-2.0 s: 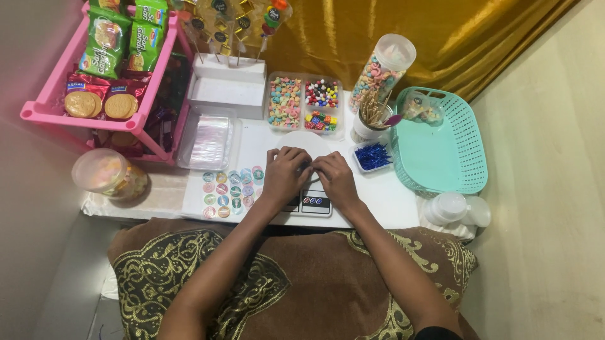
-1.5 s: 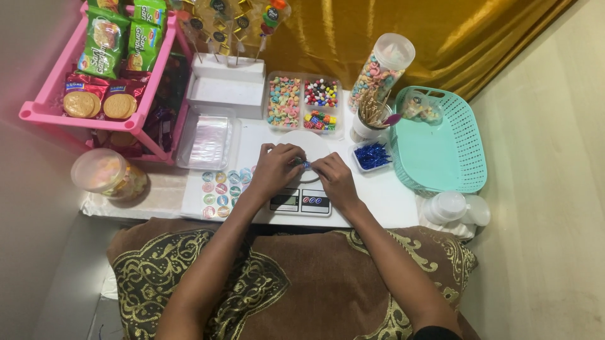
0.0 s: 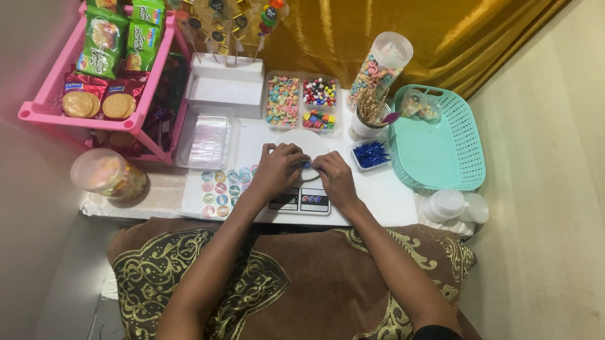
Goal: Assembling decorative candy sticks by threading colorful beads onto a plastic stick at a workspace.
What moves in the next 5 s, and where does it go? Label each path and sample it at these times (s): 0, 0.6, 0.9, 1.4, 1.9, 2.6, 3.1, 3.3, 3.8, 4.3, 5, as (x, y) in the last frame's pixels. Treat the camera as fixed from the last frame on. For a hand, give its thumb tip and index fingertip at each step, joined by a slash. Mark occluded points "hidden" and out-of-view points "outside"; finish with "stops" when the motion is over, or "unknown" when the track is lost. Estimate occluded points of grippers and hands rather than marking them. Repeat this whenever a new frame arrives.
colorful bead stick in clear wrapper: (303, 163) (302, 164) (302, 164) (305, 160) (306, 162) (307, 166) (305, 169) (302, 171) (299, 175) stops
left hand: (299, 170)/(305, 162) (296, 172)/(306, 162) (303, 176)/(308, 163) (296, 164)/(300, 161) (302, 176)/(307, 170) (314, 169)/(313, 167) (311, 174)/(312, 167) (308, 178)/(309, 168) (306, 184)/(303, 174) stops
right hand: (314, 166)/(311, 166) (315, 169)/(312, 167) (316, 169)/(312, 168) (322, 167)/(317, 165) (323, 165)/(318, 164) (321, 169)/(317, 169) (315, 169)/(313, 174) (312, 172)/(311, 175) (308, 181)/(308, 179) (306, 185)/(307, 178) (311, 178)/(309, 175)

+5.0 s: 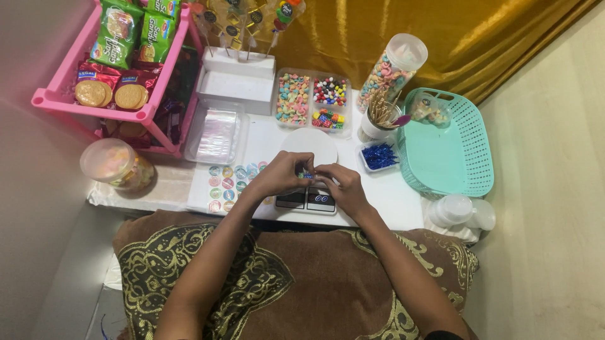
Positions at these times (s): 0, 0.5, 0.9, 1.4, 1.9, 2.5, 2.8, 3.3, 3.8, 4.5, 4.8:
colorful bead stick in clear wrapper: (304, 175) (306, 174) (308, 168) (315, 155) (311, 158) (311, 160) (313, 156) (308, 158) (305, 160) (351, 130) (360, 128)
left hand: (312, 185)/(309, 176) (312, 184)/(310, 175) (312, 179)/(310, 165) (308, 160)/(307, 151) (299, 154)/(304, 148) (301, 155)/(305, 147) (325, 152)/(305, 122) (322, 163)/(307, 147) (316, 163)/(302, 152) (329, 176)/(333, 170) (359, 160)/(361, 159)
right hand: (317, 176)/(315, 173) (320, 173)/(315, 173) (324, 172)/(319, 172) (334, 164)/(329, 164) (332, 166)/(325, 164) (329, 166)/(324, 165) (331, 164)/(327, 163) (325, 167)/(322, 166) (323, 169)/(324, 169) (365, 143)/(363, 146) (377, 141)/(374, 143)

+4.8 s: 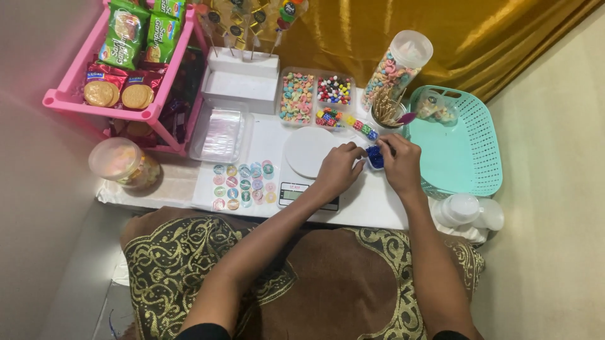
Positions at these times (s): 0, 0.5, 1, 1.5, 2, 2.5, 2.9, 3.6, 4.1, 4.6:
colorful bead stick in clear wrapper: (363, 127) (366, 129) (371, 129) (363, 127) (325, 145) (321, 146) (327, 143) (318, 152) (319, 149) (325, 145)
blue twist tie: hidden hidden hidden (366, 144) (329, 155) (326, 155) (329, 157) (332, 163) stops
left hand: (361, 160)/(364, 159) (371, 148)/(367, 150) (366, 150)/(365, 148) (357, 149)/(358, 146) (315, 165)/(317, 161) (316, 164)/(318, 160) (317, 165)/(319, 162) (327, 167)/(323, 175) (330, 170)/(336, 177) (324, 168)/(330, 161)
right hand: (380, 141)/(377, 143) (384, 142)/(380, 143) (386, 141)/(382, 143) (379, 141)/(375, 144) (340, 157)/(335, 160) (337, 158)/(335, 143) (341, 156)/(339, 150) (337, 160)/(332, 161) (340, 156)/(334, 157) (342, 156)/(338, 156)

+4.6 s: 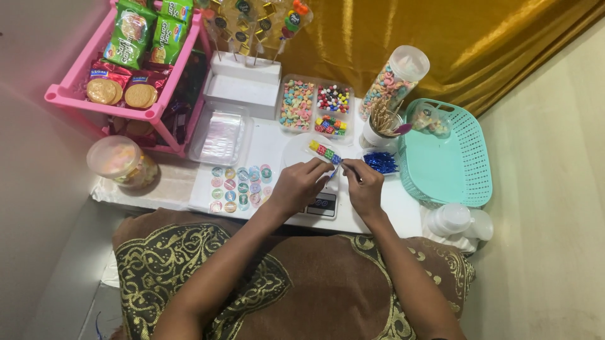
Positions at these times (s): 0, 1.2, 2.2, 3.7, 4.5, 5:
colorful bead stick in clear wrapper: (326, 152) (295, 199) (322, 159) stops
blue twist tie: (335, 170) (312, 190) (336, 171) (341, 168) (338, 172) (339, 174)
left hand: (326, 175)/(331, 168) (313, 181)/(309, 179) (334, 178)/(332, 179) (333, 179)/(334, 174) (334, 178)/(333, 177) (335, 180)/(336, 181)
right hand: (343, 164)/(339, 164) (320, 194)/(315, 194) (343, 170)/(339, 169) (346, 166)/(345, 160) (345, 170)/(340, 171) (347, 169)/(341, 173)

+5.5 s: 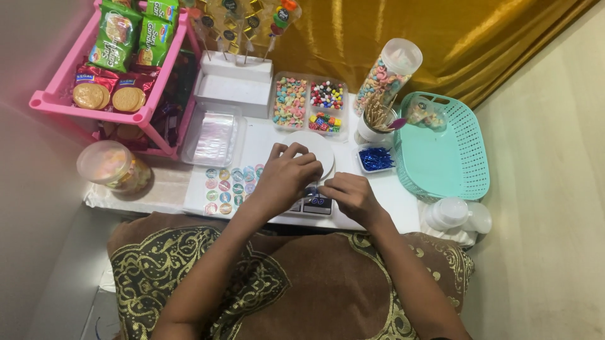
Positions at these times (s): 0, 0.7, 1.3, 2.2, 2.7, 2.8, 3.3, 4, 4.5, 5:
colorful bead stick in clear wrapper: (308, 195) (318, 161) (314, 156) (312, 154) (302, 205) (289, 215) (304, 178) (312, 158) (308, 163) (307, 160)
blue twist tie: (316, 190) (336, 178) (328, 170) (330, 168) (309, 199) (305, 205) (324, 184) (327, 167) (323, 169) hidden
left hand: (318, 173)/(316, 176) (334, 181)/(336, 176) (327, 173)/(332, 172) (325, 162)/(330, 165) (306, 193)/(301, 192) (303, 203)/(296, 198) (317, 187)/(312, 174) (305, 149)/(306, 145) (297, 157)/(299, 153) (301, 160)/(303, 145)
right hand: (324, 184)/(323, 192) (341, 166)/(336, 171) (335, 168)/(328, 167) (335, 166)/(330, 168) (311, 196)/(311, 200) (305, 206)/(305, 208) (331, 178)/(325, 183) (331, 167)/(330, 166) (329, 168)/(323, 167) (316, 177)/(311, 158)

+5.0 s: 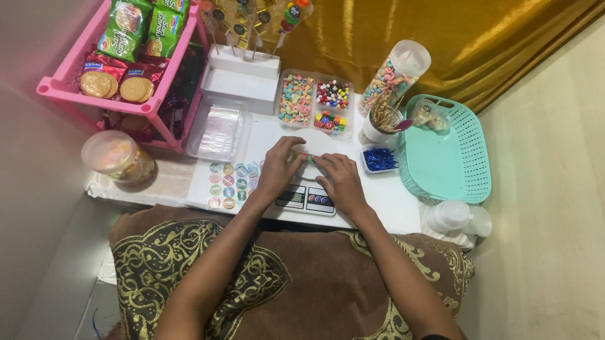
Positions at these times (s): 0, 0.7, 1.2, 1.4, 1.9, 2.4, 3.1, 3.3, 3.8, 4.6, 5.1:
blue twist tie: hidden hidden hidden hidden hidden (330, 161) (312, 173) (310, 175) stops
round teal sticker: hidden hidden (266, 168) (266, 168) hidden hidden (297, 154) (302, 155) (307, 158) stops
left hand: (303, 158)/(306, 143) (300, 166)/(301, 164) (251, 167)/(258, 163) (256, 167)/(266, 163) (260, 166)/(268, 159) (262, 166)/(267, 160) (296, 157)/(296, 151) (299, 156)/(300, 150) (303, 154)/(302, 150) (305, 157)/(307, 152) (307, 158)/(306, 150)
right hand: (317, 175)/(313, 157) (321, 170)/(316, 152) (324, 168)/(321, 149) (323, 169)/(321, 149) (324, 168)/(321, 150) (330, 165)/(330, 154) (311, 179)/(316, 174) (308, 181)/(313, 175) (307, 181)/(312, 178) (308, 177)/(307, 161) (307, 178)/(307, 160)

